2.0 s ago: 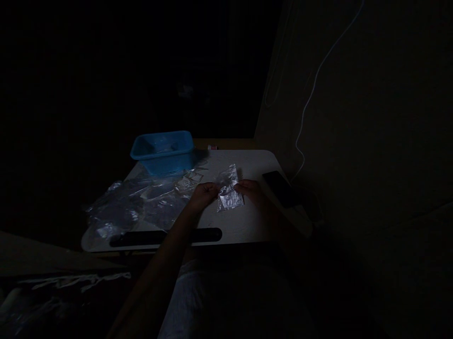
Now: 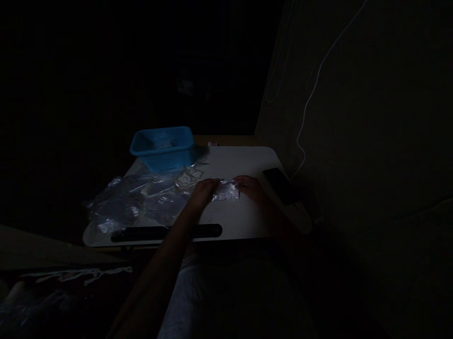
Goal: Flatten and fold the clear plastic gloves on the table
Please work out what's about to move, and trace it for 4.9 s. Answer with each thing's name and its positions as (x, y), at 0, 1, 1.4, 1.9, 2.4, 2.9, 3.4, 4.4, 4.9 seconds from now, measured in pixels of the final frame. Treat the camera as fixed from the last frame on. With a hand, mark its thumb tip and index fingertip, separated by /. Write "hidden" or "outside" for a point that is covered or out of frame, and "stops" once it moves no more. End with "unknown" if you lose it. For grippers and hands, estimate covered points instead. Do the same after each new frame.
left hand: (217, 185)/(221, 184) (214, 188)/(219, 179) (228, 191)/(231, 181) (229, 192)/(230, 182) (225, 189)/(225, 180) unknown
right hand: (235, 186)/(232, 181) (223, 197)/(229, 181) stops

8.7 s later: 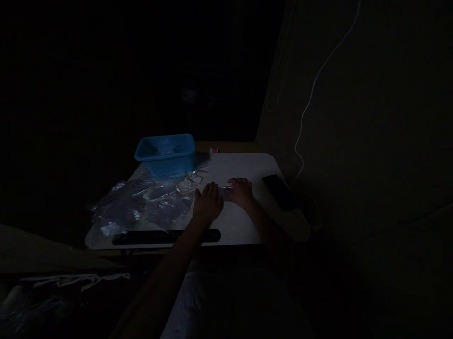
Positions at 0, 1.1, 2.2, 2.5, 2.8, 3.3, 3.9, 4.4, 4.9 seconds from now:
right hand: (226, 189)/(228, 182) (236, 187)/(234, 181) (263, 190)/(277, 185) (263, 189)/(277, 183) (247, 192)/(250, 179) (244, 196)/(253, 184) (229, 197)/(229, 185) (237, 198)/(237, 186) (227, 196)/(226, 186)

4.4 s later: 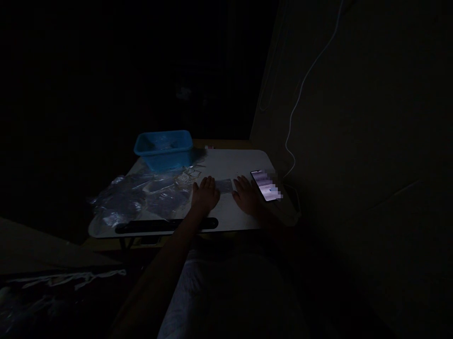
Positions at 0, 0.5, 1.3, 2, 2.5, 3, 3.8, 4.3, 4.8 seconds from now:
right hand: (233, 192)/(233, 181) (224, 190)/(222, 180) (243, 188)/(252, 177) (240, 188)/(247, 176) (217, 191)/(216, 182) (217, 191)/(221, 181) (230, 178)/(238, 169) (232, 178)/(239, 169) (243, 178)/(253, 170)

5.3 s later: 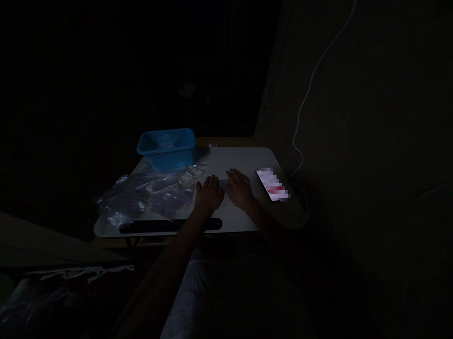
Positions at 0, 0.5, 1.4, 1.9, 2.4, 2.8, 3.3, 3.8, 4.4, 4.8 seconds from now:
right hand: (226, 183)/(226, 172) (218, 190)/(217, 182) (224, 188)/(228, 178) (224, 188)/(228, 178) (221, 193)/(221, 183) (221, 191)/(225, 180) stops

